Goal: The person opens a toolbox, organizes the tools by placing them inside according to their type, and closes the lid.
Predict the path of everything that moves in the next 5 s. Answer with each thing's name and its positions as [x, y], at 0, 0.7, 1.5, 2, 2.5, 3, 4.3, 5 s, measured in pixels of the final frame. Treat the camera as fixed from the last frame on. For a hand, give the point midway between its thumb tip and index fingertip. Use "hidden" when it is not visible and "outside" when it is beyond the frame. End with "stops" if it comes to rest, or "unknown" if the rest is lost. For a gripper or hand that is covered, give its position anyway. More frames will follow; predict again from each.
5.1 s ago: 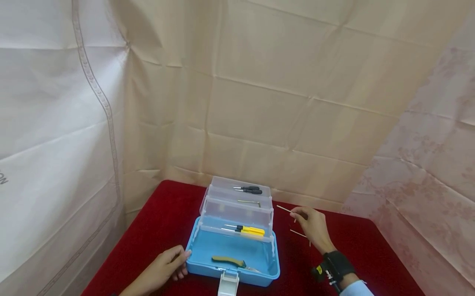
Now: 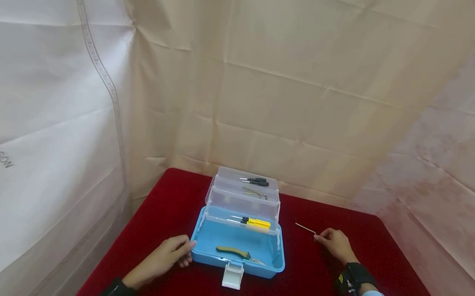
metal hex key: hidden [304, 234] [309, 234] [312, 234] [315, 228] [312, 224] [309, 218] [305, 217]

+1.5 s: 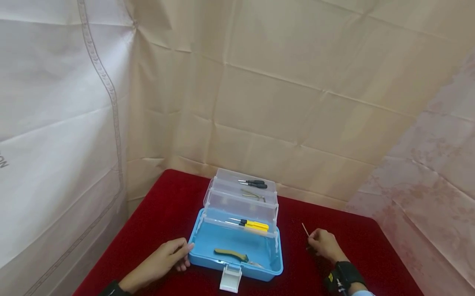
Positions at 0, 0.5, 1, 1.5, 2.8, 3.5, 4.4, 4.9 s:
metal hex key: [306, 236] [309, 236] [312, 231] [310, 227] [307, 221] [303, 219] [296, 216] [291, 213]

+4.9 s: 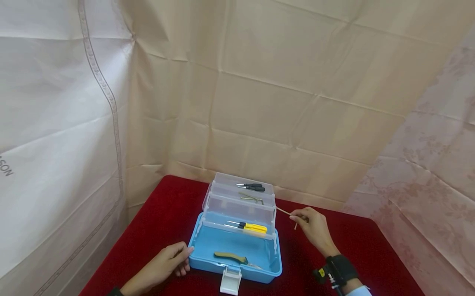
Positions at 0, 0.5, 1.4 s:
metal hex key: [289, 214] [284, 211] [275, 205]
right hand: [292, 216] [287, 213] [279, 208]

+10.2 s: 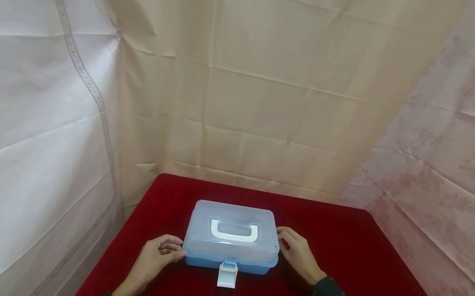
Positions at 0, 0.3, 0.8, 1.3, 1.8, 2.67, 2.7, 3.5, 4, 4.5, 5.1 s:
left hand: [184, 248] [185, 245] [187, 241] [188, 239] [188, 240] [188, 240] [188, 240] [188, 240] [191, 238] [196, 241] [197, 241]
right hand: [277, 242] [275, 239] [275, 244] [265, 273] [231, 279] [232, 269] [231, 269] [243, 269] [276, 258] [263, 243] [260, 245]

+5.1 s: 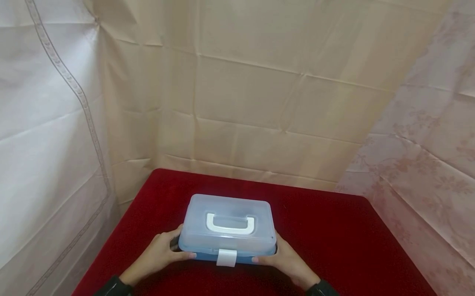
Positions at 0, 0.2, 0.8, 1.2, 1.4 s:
blue toolbox with clear lid: [228, 229] [228, 230] [235, 222] [251, 218] [259, 217]
left hand: [193, 237] [193, 236] [201, 228] [217, 223] [224, 222]
right hand: [257, 238] [257, 239] [264, 236] [280, 232] [286, 231]

